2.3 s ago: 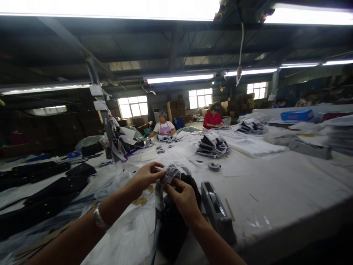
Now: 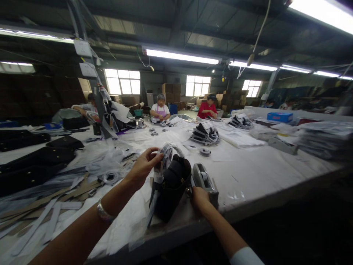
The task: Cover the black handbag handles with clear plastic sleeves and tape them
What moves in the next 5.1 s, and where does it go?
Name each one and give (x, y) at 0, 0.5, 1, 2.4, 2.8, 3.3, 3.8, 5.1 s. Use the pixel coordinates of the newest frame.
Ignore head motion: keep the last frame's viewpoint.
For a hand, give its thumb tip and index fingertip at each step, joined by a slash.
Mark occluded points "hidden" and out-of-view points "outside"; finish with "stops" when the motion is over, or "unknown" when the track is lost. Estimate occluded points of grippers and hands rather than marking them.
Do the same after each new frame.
brown cardboard strip: (191, 194) (192, 188) (190, 169) (164, 155) (167, 158) (168, 159) (167, 159) (173, 163)
left hand: (165, 154)/(162, 151) (164, 153)/(160, 147) (166, 153)/(167, 150) (169, 158)/(168, 156) (169, 159)/(168, 159) (171, 164)/(171, 167) (170, 163)/(170, 164) (170, 163)/(168, 161)
right hand: (194, 195)/(191, 194) (198, 193)/(193, 193) (193, 171)/(190, 173) (171, 156)/(168, 162) (177, 164)/(174, 158) (172, 161)/(169, 161) (172, 163)/(169, 165) (176, 165)/(170, 164)

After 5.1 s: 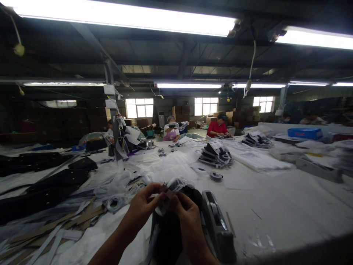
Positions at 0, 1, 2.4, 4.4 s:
black handbag with plastic-wrapped handles: (171, 227) (168, 222) (168, 223) (177, 210)
brown cardboard strip: (168, 194) hidden hidden (194, 227)
right hand: (173, 195)/(168, 193) (183, 199)/(180, 194) (180, 198)/(180, 207) (215, 236)/(215, 232)

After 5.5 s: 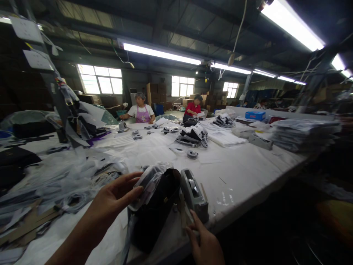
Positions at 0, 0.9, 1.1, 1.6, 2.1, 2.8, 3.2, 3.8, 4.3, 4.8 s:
black handbag with plastic-wrapped handles: (154, 208) (151, 217) (149, 219) (149, 220) (147, 224) (141, 226) (138, 229) (144, 231) (145, 230) (149, 242)
pale cardboard strip: (189, 216) (178, 205) (169, 191) hidden hidden (141, 184) (133, 181) hidden hidden hidden
left hand: (145, 185)/(143, 174) (145, 187)/(144, 174) (142, 183)/(142, 173) (148, 191)/(149, 178) (146, 194)/(150, 181) (127, 184)/(137, 182) (139, 185)/(145, 180) (145, 192)/(141, 184) (144, 190)/(146, 186) (147, 201)/(149, 194)
right hand: (186, 226)/(188, 208) (177, 230)/(165, 220) (167, 198)/(165, 206) (146, 193)/(145, 197) (153, 200)/(146, 192) (152, 186)/(147, 188) (147, 190)/(141, 190) (147, 189)/(148, 197) (148, 196)/(143, 185) (152, 200)/(147, 193)

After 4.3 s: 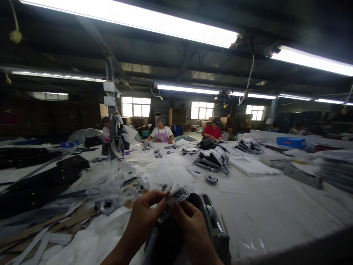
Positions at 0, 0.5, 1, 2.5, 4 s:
black handbag with plastic-wrapped handles: (169, 231) (173, 241) (175, 238) (173, 255) (177, 244)
left hand: (170, 197)/(171, 196) (174, 205)/(174, 202) (172, 202)/(174, 204) (167, 213)/(169, 208) (176, 217)/(174, 212)
right hand: (174, 202)/(168, 194) (176, 206)/(171, 202) (174, 208)/(170, 201) (174, 215)/(173, 209) (223, 224)/(222, 226)

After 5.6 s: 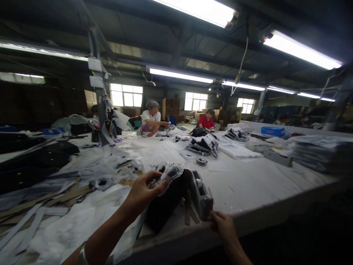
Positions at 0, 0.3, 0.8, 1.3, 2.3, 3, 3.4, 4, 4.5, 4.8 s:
black handbag with plastic-wrapped handles: (167, 199) (166, 201) (165, 204) (165, 203) (164, 194) (169, 190) (173, 183) stops
piece of clear tape: hidden (183, 203) (170, 190) (174, 186) hidden hidden hidden hidden hidden hidden
small white tag with string loop: hidden hidden hidden hidden hidden hidden (118, 172) (129, 152) (144, 163) (150, 168)
left hand: (168, 181)/(165, 180) (169, 185)/(167, 183) (167, 190)/(165, 186) (169, 185)/(168, 184) (156, 185)/(157, 177) (139, 182)/(143, 181) (120, 174)/(119, 172) (126, 142)/(127, 146) (142, 141)/(143, 148) (147, 142)/(147, 150)

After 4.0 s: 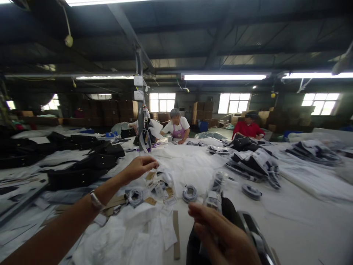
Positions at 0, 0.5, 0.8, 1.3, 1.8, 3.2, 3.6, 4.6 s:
small white tag with string loop: (161, 177) (180, 219) (189, 231) (203, 257) outside outside outside hidden
left hand: (159, 164)/(159, 167) (179, 184)/(179, 190) (185, 186)/(185, 197) (196, 195)/(194, 198) (201, 214)/(198, 212) (203, 229)/(204, 235) (203, 229)/(204, 236) (222, 233)/(225, 247)
right hand: (197, 226)/(192, 207) (180, 228)/(180, 207) (195, 248)/(193, 217) outside/(211, 246) outside/(220, 258) outside outside (229, 246)/(219, 241)

